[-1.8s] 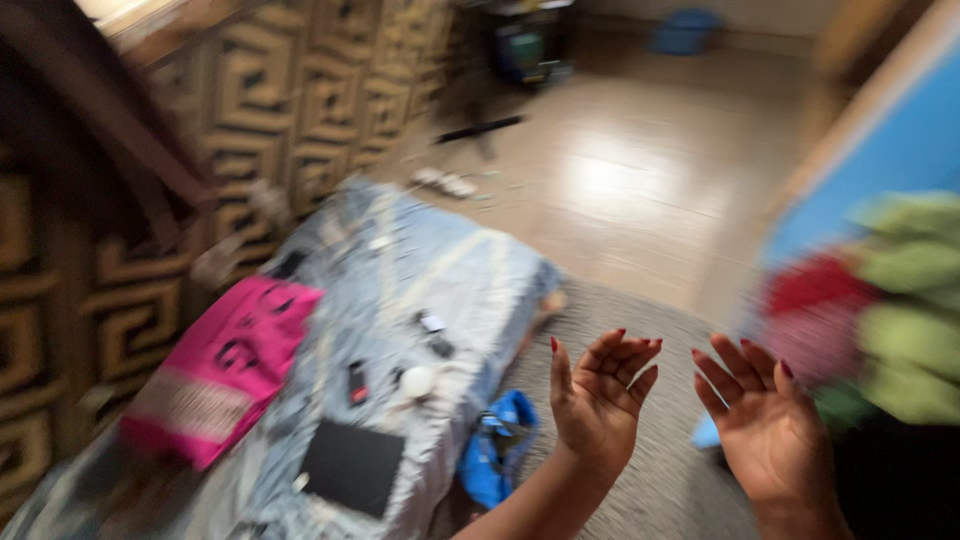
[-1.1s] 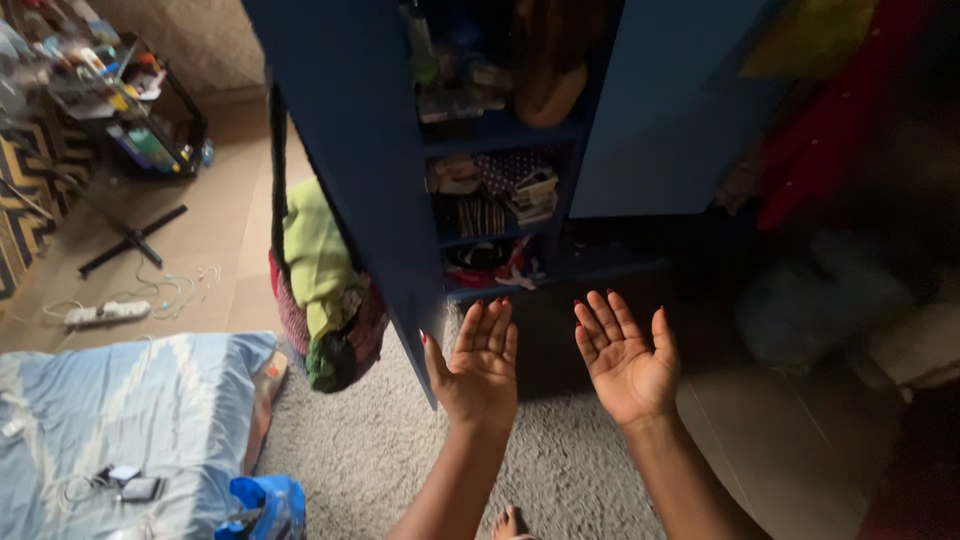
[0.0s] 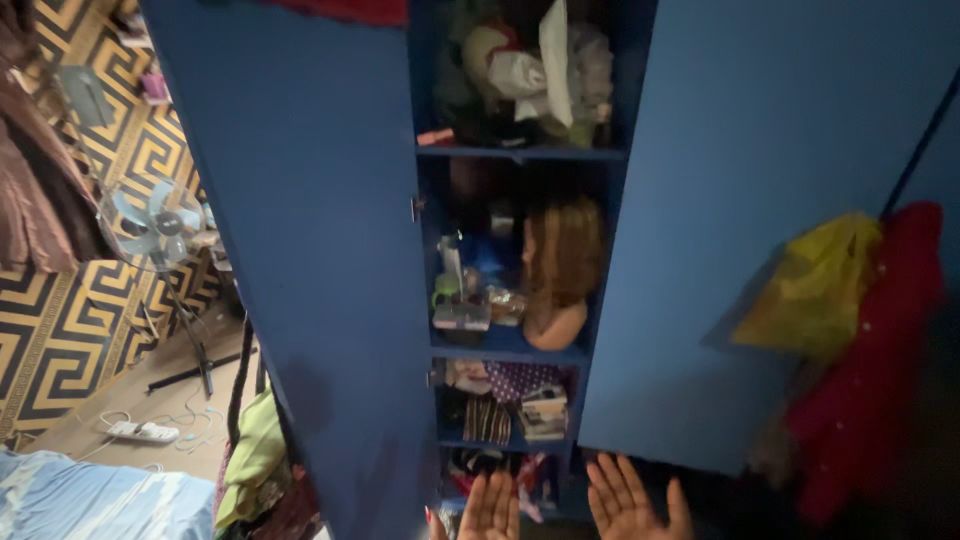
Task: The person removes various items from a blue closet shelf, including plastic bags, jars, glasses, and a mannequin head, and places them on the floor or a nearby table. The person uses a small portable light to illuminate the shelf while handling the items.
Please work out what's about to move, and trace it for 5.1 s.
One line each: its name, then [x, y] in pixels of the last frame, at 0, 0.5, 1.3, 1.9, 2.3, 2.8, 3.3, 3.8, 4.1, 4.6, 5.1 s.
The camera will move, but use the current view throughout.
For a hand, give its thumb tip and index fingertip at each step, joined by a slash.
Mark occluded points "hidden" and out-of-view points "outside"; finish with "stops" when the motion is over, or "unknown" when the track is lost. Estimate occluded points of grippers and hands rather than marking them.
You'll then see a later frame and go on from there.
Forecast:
left hand: [429, 510]/[485, 474] [433, 503]/[488, 470] outside/[439, 526] outside outside outside outside outside outside outside outside
right hand: [673, 467]/[607, 438] [672, 475]/[613, 455] [610, 501]/[556, 488] outside outside outside outside outside outside outside outside

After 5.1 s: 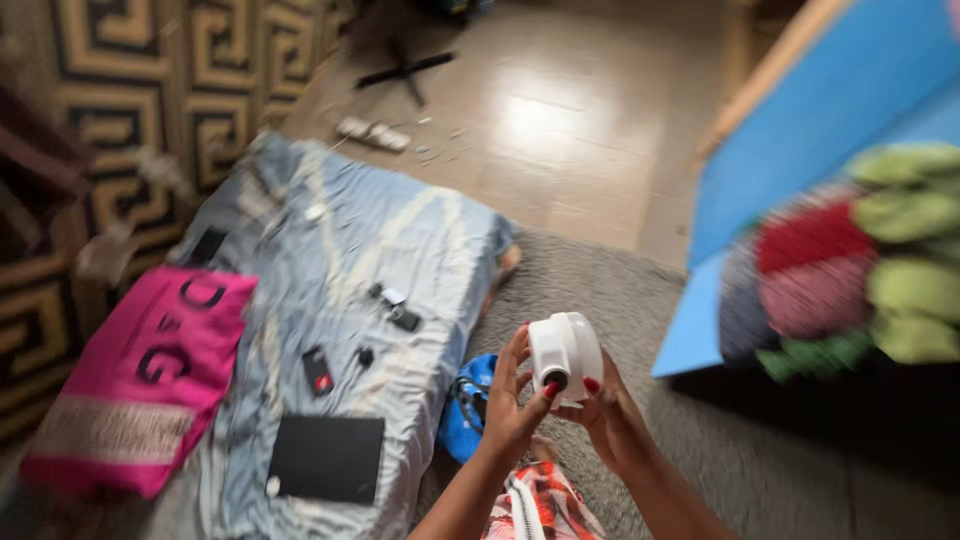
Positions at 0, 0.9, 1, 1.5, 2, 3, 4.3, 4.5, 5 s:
round white portable lamp: [566, 357] outside outside outside outside outside outside outside outside
left hand: [554, 389]/[524, 326] outside outside outside outside outside outside outside outside
right hand: [600, 379]/[579, 335] outside outside outside outside outside outside outside outside

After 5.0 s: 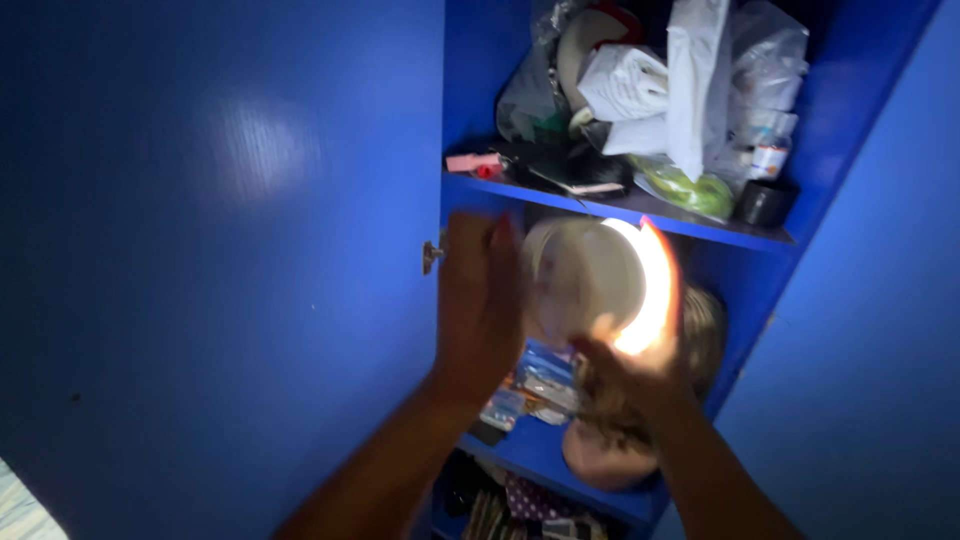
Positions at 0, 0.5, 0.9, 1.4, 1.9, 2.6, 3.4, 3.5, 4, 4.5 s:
round white portable lamp: [593, 285] [561, 67] outside outside outside outside outside stops
white plastic bag with dark contents: [660, 87] [660, 87] [660, 87] [660, 87] [660, 87] [660, 87] [660, 87] [660, 87] [665, 103] [709, 73]
left hand: [505, 234]/[512, 246] outside outside outside outside outside [551, 276]/[547, 267] [561, 292]/[555, 282] [639, 183]/[628, 175] [646, 151]/[633, 119]
right hand: [581, 338]/[644, 230] [522, 106]/[649, 53] outside outside outside outside [730, 290]/[751, 261] [736, 275]/[759, 246] [665, 137]/[716, 95] [773, 67]/[787, 46]

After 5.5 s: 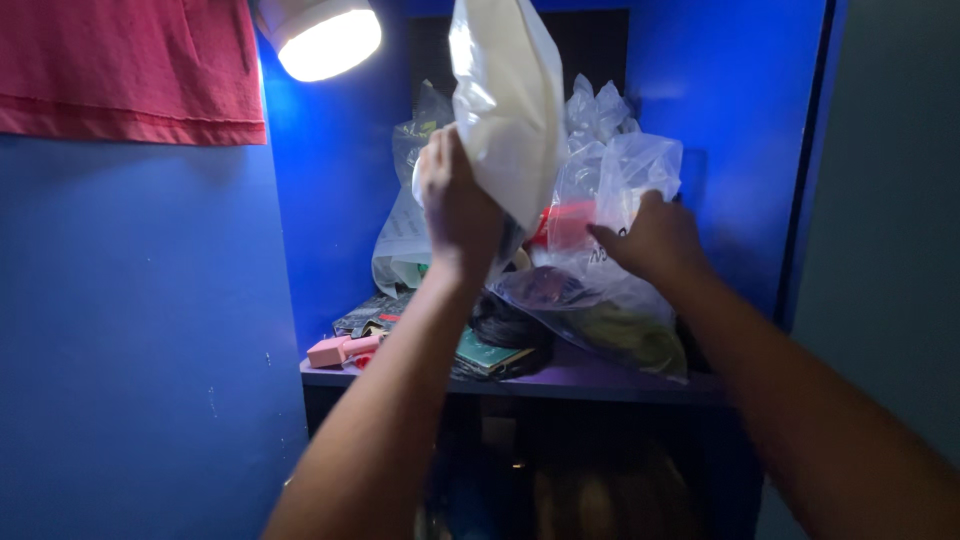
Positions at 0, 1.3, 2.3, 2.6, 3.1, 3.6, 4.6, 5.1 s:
white plastic bag with dark contents: [498, 120] [276, 399] hidden hidden hidden hidden hidden hidden
clear plastic bag with green and dark contents: [607, 262] [603, 253] outside hidden hidden hidden hidden hidden
left hand: [473, 165]/[460, 125] [229, 404]/[274, 357] unknown
right hand: [592, 234]/[648, 207] [705, 120]/[684, 113] outside unknown

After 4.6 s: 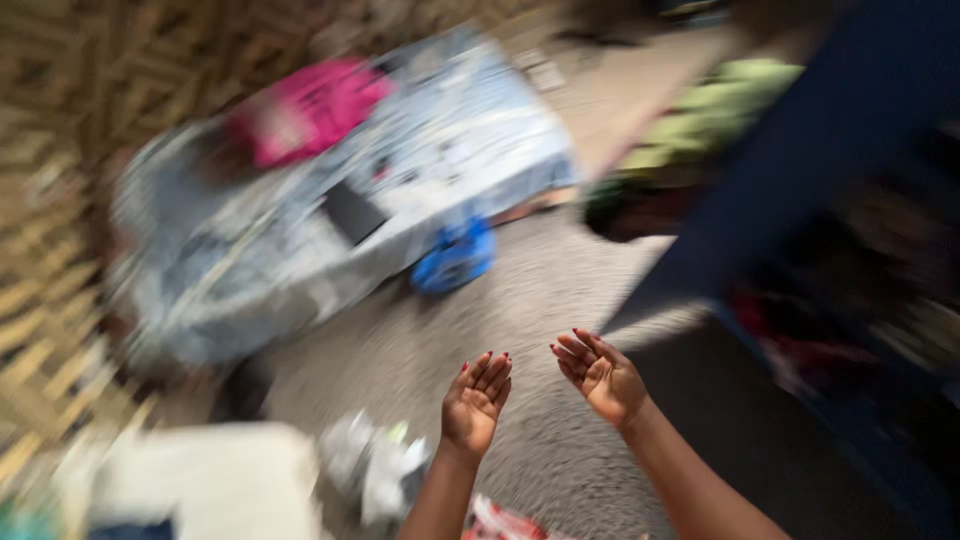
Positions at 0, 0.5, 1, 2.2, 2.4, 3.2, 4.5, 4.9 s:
left hand: [464, 369]/[487, 359] [923, 347]/outside outside unknown
right hand: [597, 340]/[578, 333] outside outside unknown

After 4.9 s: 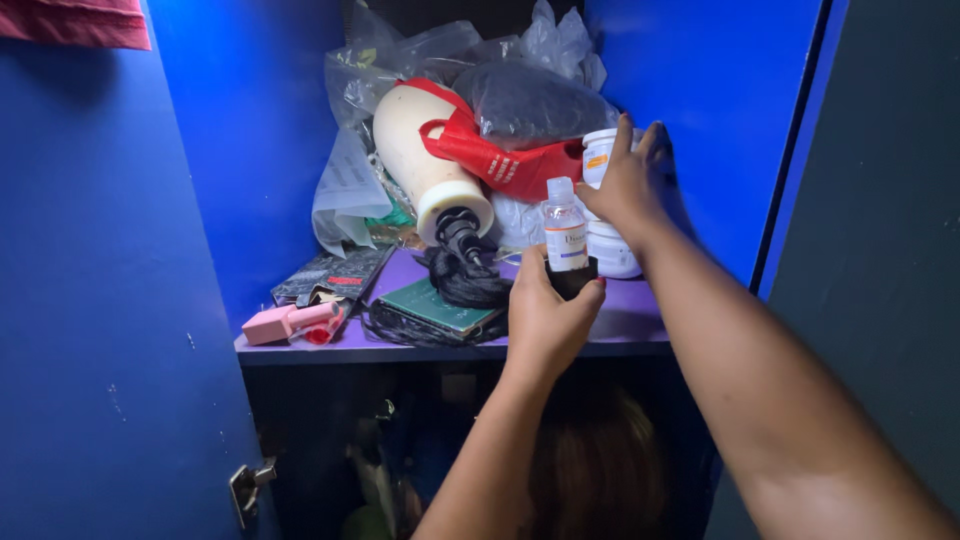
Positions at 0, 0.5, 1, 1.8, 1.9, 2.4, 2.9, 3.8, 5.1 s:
small black cup: [571, 278] [574, 277] [568, 276] outside outside hidden hidden hidden hidden
small clear bottle with white label: [564, 229] [568, 227] [560, 227] [502, 509] outside hidden hidden hidden hidden
stack of two white cream jars: [603, 168] [607, 168] [608, 137] [687, 471] [683, 533] outside hidden hidden hidden
left hand: [599, 282]/[563, 258] [602, 282]/[567, 258] [595, 280]/[564, 257] outside/[517, 524] outside unknown
right hand: [578, 193]/[629, 112] [594, 195]/[613, 122] [574, 181]/[643, 84] outside/[740, 405] outside/[732, 465] outside unknown

